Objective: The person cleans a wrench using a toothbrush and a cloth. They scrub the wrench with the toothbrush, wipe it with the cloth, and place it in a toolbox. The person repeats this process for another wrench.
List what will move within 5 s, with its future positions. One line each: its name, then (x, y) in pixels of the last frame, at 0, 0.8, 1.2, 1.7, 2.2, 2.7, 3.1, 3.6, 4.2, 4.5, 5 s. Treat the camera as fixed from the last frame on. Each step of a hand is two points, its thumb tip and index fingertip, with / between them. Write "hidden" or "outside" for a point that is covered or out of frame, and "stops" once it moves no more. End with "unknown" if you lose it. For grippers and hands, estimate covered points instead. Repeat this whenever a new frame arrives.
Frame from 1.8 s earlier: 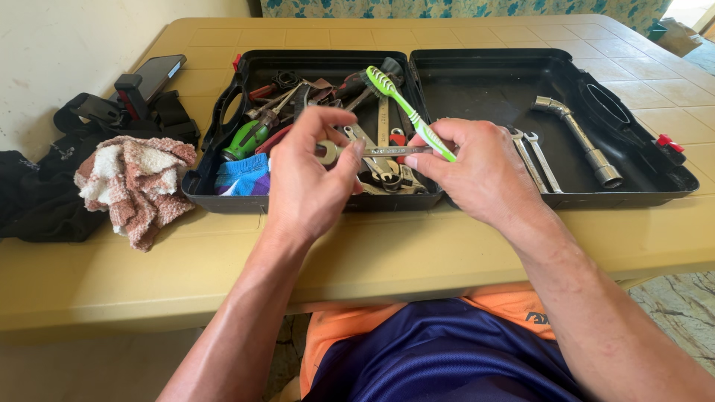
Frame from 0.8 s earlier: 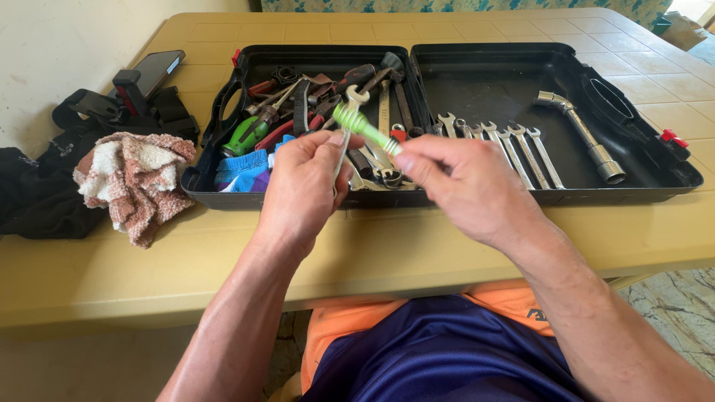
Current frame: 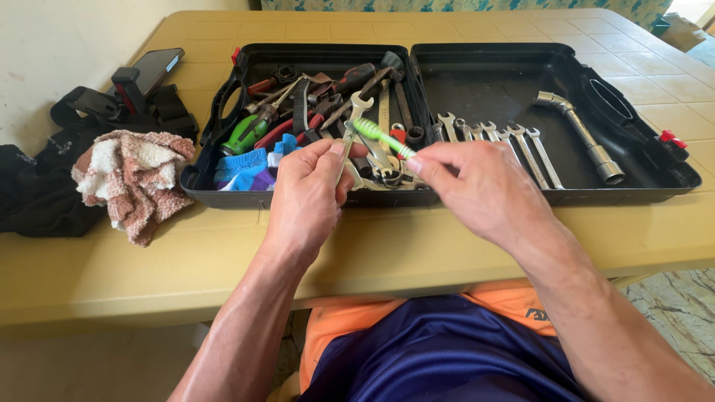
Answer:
silver combination wrench: (345, 151) (349, 147) (342, 142) (353, 153) (350, 164) (357, 163) (348, 169) (351, 170) (356, 154) stops
green and white toothbrush: (406, 152) (406, 130) (423, 122) (419, 133) (428, 127) (419, 136) (400, 158) (415, 138) (414, 143) (403, 158) (424, 135)
left hand: (338, 144)/(364, 159) (342, 147)/(368, 163) (354, 144)/(362, 161) (355, 160)/(373, 170) (349, 167)/(379, 170) (355, 169)/(383, 175) (344, 161)/(380, 176) (347, 160)/(384, 176) (345, 169)/(374, 153) (348, 159)/(367, 150) (348, 157)/(355, 162)
right hand: (418, 164)/(418, 165) (417, 146)/(418, 148) (432, 143)/(432, 145) (427, 148)/(431, 146) (437, 142)/(440, 148) (427, 154)/(431, 168) (413, 172)/(413, 176) (424, 155)/(429, 158) (424, 162)/(424, 171) (418, 177)/(418, 178) (428, 150)/(435, 152)

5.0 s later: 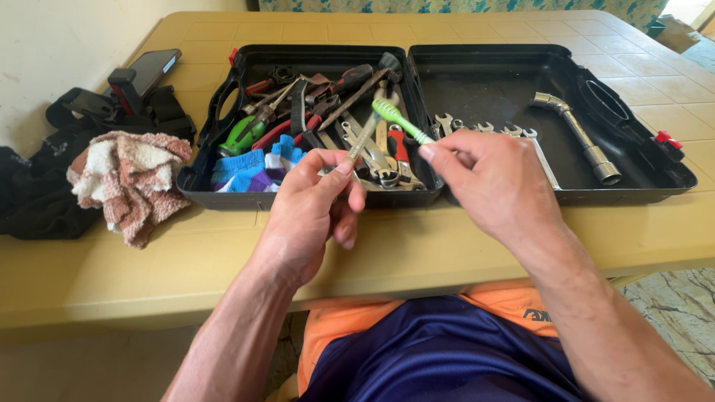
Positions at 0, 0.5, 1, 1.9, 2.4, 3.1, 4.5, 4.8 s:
green and white toothbrush: (420, 135) (404, 158) (393, 171) (413, 147) (415, 138) (397, 159) (418, 151) (417, 156)
left hand: (344, 158)/(351, 162) (336, 173)/(354, 160) (338, 169)/(354, 161) (341, 177)/(356, 168) (340, 176)/(357, 169) (339, 163)/(355, 170) (347, 171)/(357, 172) (346, 169)/(356, 172)
right hand: (425, 150)/(432, 152) (409, 171)/(416, 168) (403, 186)/(412, 193) (420, 162)/(427, 168) (420, 153)/(429, 159) (412, 174)/(415, 177) (430, 168)/(433, 166) (429, 175)/(434, 174)

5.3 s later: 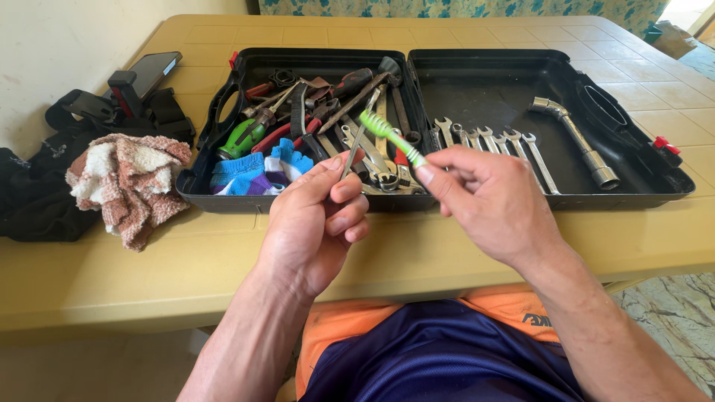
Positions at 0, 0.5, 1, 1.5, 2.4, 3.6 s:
silver combination wrench: (354, 148) (356, 147) (361, 146) (357, 142) (337, 142) (230, 142)
green and white toothbrush: (410, 152) (398, 167) (412, 137) (399, 167) (429, 129) hidden
left hand: (336, 161)/(352, 158) (336, 163)/(346, 165) (340, 163)/(361, 165) (343, 164)/(365, 162) (323, 163)/(348, 152) (232, 173)/(250, 152)
right hand: (422, 175)/(420, 174) (413, 184)/(409, 185) (424, 158)/(426, 161) (414, 184)/(410, 181) (438, 150)/(437, 130) (275, 193)/(258, 175)

